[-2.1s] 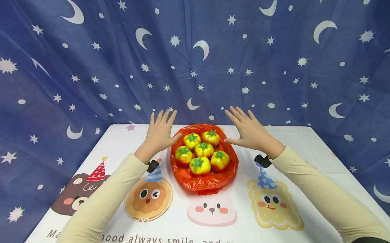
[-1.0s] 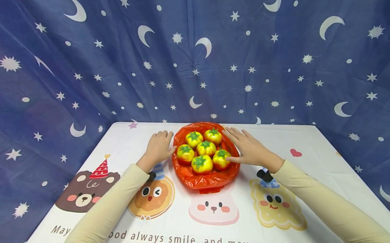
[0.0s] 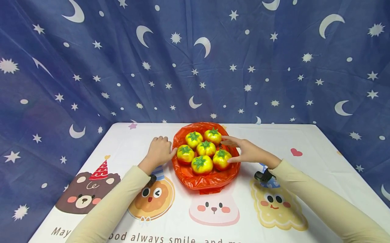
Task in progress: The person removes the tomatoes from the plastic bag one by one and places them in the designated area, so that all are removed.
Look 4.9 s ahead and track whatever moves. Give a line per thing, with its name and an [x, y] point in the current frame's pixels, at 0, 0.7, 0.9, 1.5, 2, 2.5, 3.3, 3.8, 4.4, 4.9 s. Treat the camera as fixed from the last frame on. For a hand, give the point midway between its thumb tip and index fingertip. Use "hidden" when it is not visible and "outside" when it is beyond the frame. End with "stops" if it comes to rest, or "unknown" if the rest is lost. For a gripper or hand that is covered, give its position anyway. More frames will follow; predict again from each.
yellow-red tomato with green top: [222, 159] [222, 159] [222, 159] [222, 159] [223, 159] [223, 159] [230, 150] [237, 141] [250, 125] [260, 119]
right hand: [223, 149] [223, 151] [223, 153] [223, 156] [223, 157] [224, 156] [230, 148] [239, 139] [252, 124] [262, 118]

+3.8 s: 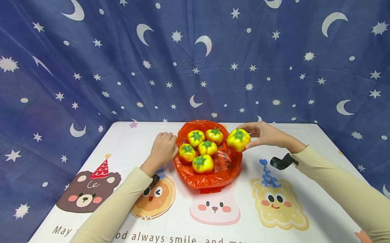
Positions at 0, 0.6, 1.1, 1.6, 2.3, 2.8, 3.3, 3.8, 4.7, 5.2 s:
yellow-red tomato with green top: [238, 140] [252, 125] [261, 119] [265, 119] [266, 126] [264, 131] [262, 135] [261, 137] stops
right hand: [240, 139] [254, 123] [263, 118] [268, 117] [270, 125] [267, 130] [264, 134] stops

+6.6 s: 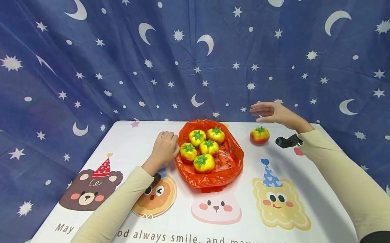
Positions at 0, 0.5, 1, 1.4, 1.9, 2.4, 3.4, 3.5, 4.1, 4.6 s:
right hand: [253, 114] [232, 117] [214, 130] [207, 143] [206, 152] [208, 155] [209, 159] stops

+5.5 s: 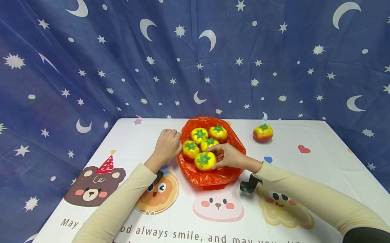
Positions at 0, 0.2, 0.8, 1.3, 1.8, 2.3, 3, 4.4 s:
yellow-red tomato with green top: [205, 161] [205, 161] [206, 161] [206, 162] [207, 159] [213, 154] [224, 141] [267, 124]
right hand: [208, 160] [209, 159] [209, 159] [207, 161] [210, 158] [215, 153] [226, 140] [270, 123]

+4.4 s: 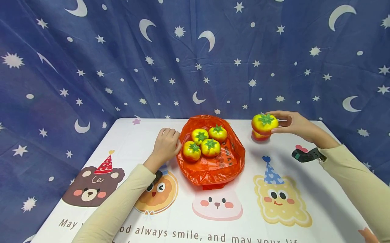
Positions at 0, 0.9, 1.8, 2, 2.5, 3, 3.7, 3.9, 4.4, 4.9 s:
yellow-red tomato with green top: [265, 124] [282, 123] [284, 129] [285, 130] [284, 133] stops
right hand: [268, 123] [285, 122] [287, 128] [288, 130] [288, 133] [288, 134] [289, 133] [289, 133] [293, 133] [299, 132]

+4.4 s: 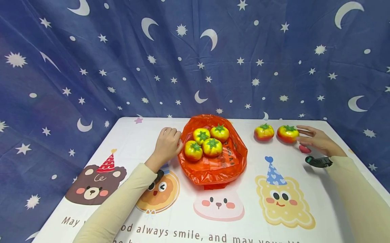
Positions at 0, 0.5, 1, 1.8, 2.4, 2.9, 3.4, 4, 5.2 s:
right hand: [296, 133] [303, 132] [305, 127] [285, 115] [257, 113] [238, 116] [225, 123] [218, 133] [213, 139]

